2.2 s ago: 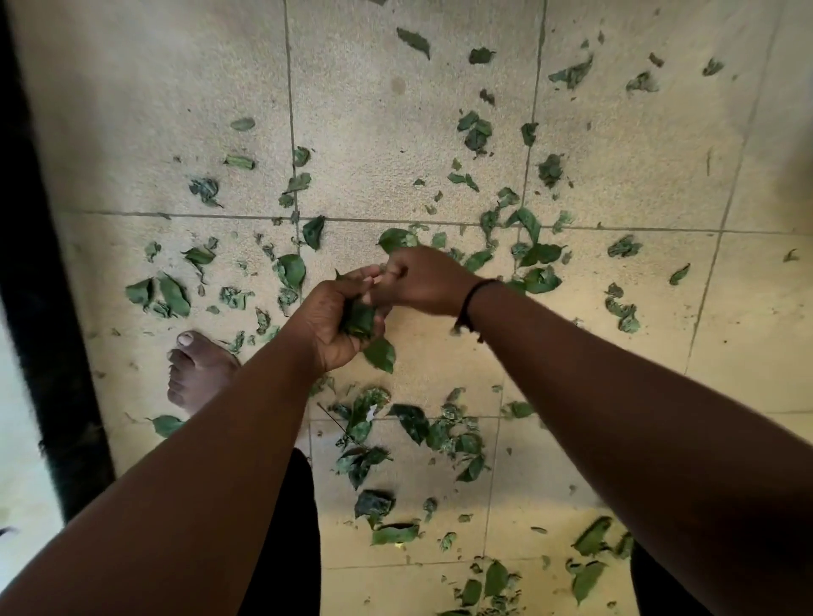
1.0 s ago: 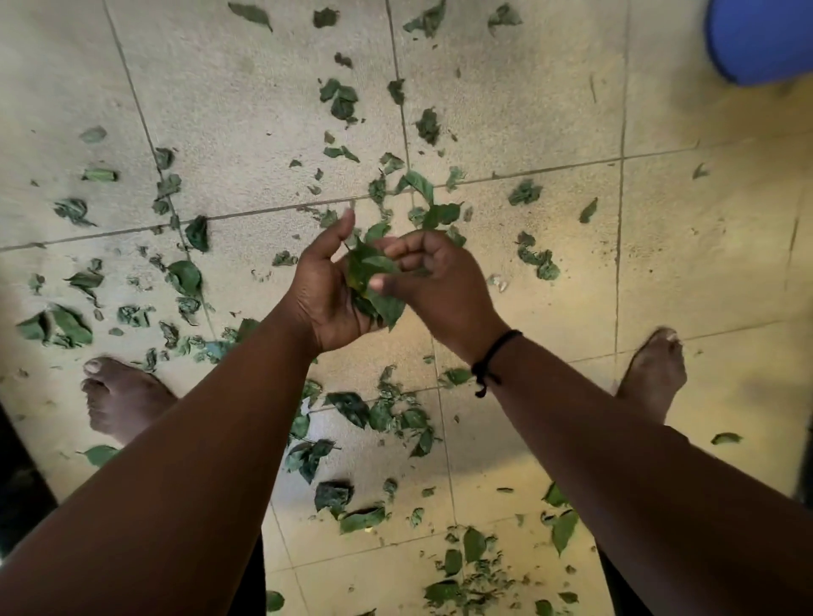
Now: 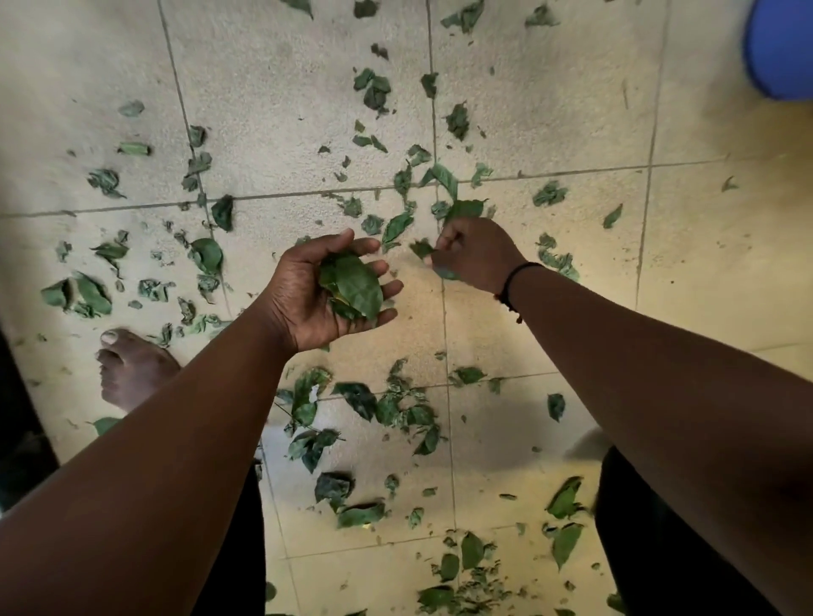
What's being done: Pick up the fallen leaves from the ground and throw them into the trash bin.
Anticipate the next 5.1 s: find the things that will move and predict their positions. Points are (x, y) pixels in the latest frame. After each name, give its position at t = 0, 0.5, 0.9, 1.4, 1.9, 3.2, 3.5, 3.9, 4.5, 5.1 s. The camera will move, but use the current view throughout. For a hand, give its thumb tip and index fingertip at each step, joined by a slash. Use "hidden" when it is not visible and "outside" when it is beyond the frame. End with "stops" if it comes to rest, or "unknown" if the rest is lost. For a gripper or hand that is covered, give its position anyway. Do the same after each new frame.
bunch of green leaves: (352, 286) (676, 161) outside outside hidden hidden hidden hidden hidden hidden
bunch of green leaves: hidden hidden hidden hidden (471, 225) (452, 215) (492, 245) (277, 408) (48, 423) outside
left hand: (357, 239)/(378, 252) (742, 71)/(771, 97) outside (658, 205)/(656, 226) (339, 364)/(394, 379) (215, 311)/(284, 317) (229, 327)/(277, 328) (294, 336)/(320, 353) (30, 331)/(83, 344) outside
right hand: (430, 255)/(441, 253) (748, 130)/(732, 130) outside (737, 240)/(723, 245) (481, 298)/(477, 286) (471, 219)/(477, 194) (483, 250)/(494, 261) (279, 414)/(274, 404) (292, 336)/(312, 308) (265, 319)/(260, 313)

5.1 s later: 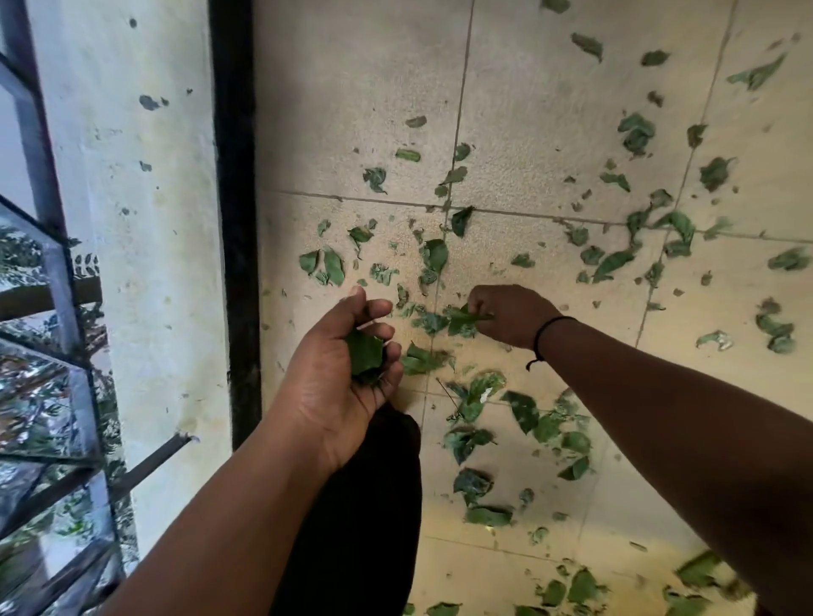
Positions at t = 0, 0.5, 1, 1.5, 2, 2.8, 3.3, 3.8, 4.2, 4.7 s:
bunch of green leaves: (366, 354) (372, 355) (434, 375) (410, 367) (393, 331) (340, 322) (348, 326) (273, 322) (213, 316) (244, 314)
left hand: (367, 286)/(392, 309) (367, 287)/(394, 306) (409, 302)/(448, 331) (417, 330)/(429, 305) (406, 291)/(418, 274) (352, 293)/(358, 269) (366, 295)/(370, 271) (290, 301)/(291, 278) (231, 294)/(224, 270) (263, 296)/(262, 274)
right hand: (477, 321)/(471, 314) (485, 309)/(487, 297) (428, 420)/(451, 407) (496, 307)/(529, 314) (491, 309)/(494, 306) (456, 262)/(451, 264) (457, 222)/(459, 218) (355, 265)/(342, 266) (342, 262)/(334, 261) (329, 255)/(315, 253)

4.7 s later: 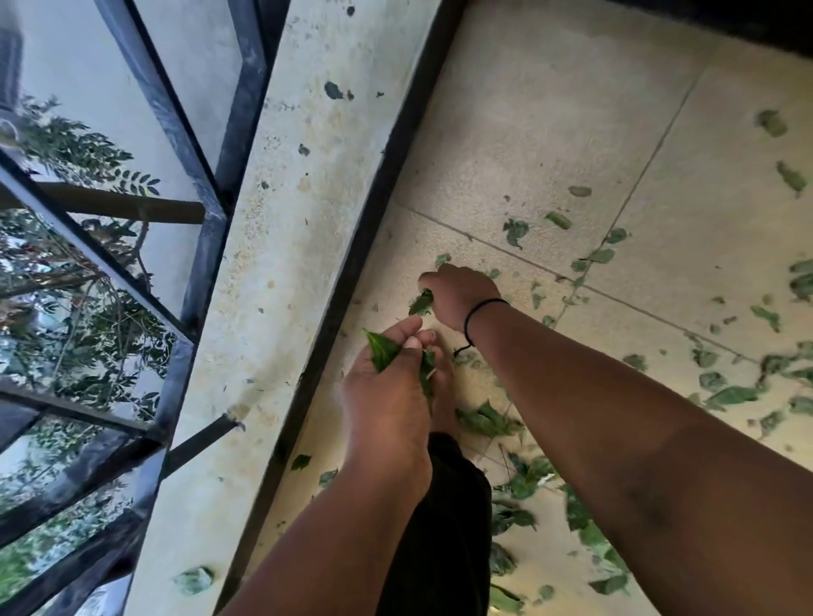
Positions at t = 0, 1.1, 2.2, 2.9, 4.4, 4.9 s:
bunch of green leaves: (396, 356) outside hidden hidden hidden hidden
bunch of green leaves: hidden hidden (532, 469) (532, 469) outside (489, 607)
left hand: (415, 339)/(425, 318) outside outside outside outside unknown
right hand: (442, 290)/(423, 280) outside outside (552, 516)/(559, 480) outside unknown

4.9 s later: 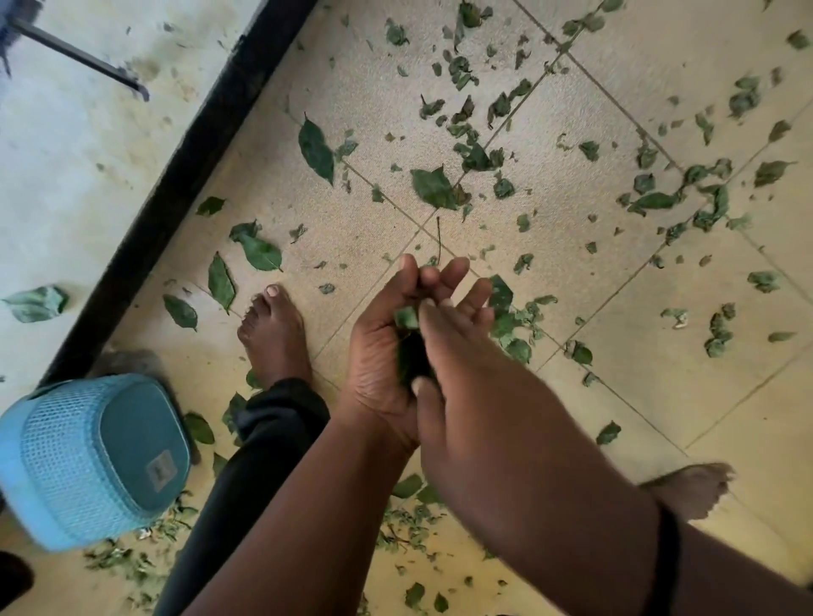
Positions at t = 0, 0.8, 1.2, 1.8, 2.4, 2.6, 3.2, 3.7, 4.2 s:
bunch of green leaves: (401, 335) (397, 336) (345, 342) (325, 295) (333, 310) (340, 314) (396, 292) (399, 301) (415, 322)

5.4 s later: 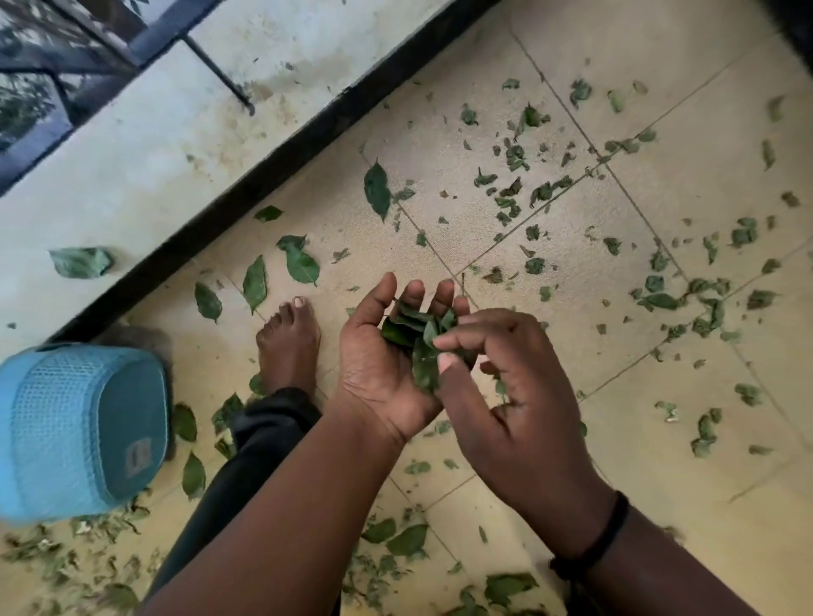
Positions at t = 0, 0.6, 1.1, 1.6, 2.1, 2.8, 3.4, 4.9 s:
bunch of green leaves: (423, 343) (231, 279) (115, 296) (114, 271) (114, 277) (103, 270) (115, 275) (56, 319)
left hand: (408, 274)/(428, 295) (234, 229)/(219, 261) (115, 253)/(95, 272) (127, 229)/(106, 247) (128, 235)/(105, 251) (121, 229)/(101, 244) (133, 238)/(118, 251) (44, 269)/(31, 288)
right hand: (450, 359)/(434, 340) (241, 236)/(234, 227) (297, 250)/(283, 225) (339, 203)/(354, 203) (366, 190)/(378, 168) (276, 217)/(278, 212) (282, 247)/(289, 234) (257, 286)/(242, 280)

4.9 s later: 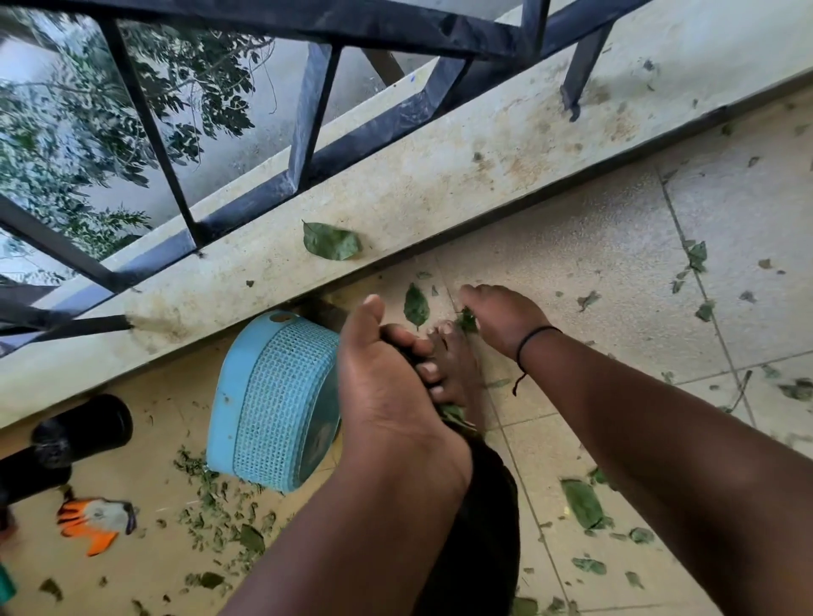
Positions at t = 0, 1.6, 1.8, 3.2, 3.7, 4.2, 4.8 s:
bunch of green leaves: (432, 387) outside outside hidden hidden hidden hidden
left hand: (392, 297)/(406, 336) (793, 470)/(806, 481) outside unknown
right hand: (485, 310)/(466, 296) outside outside unknown

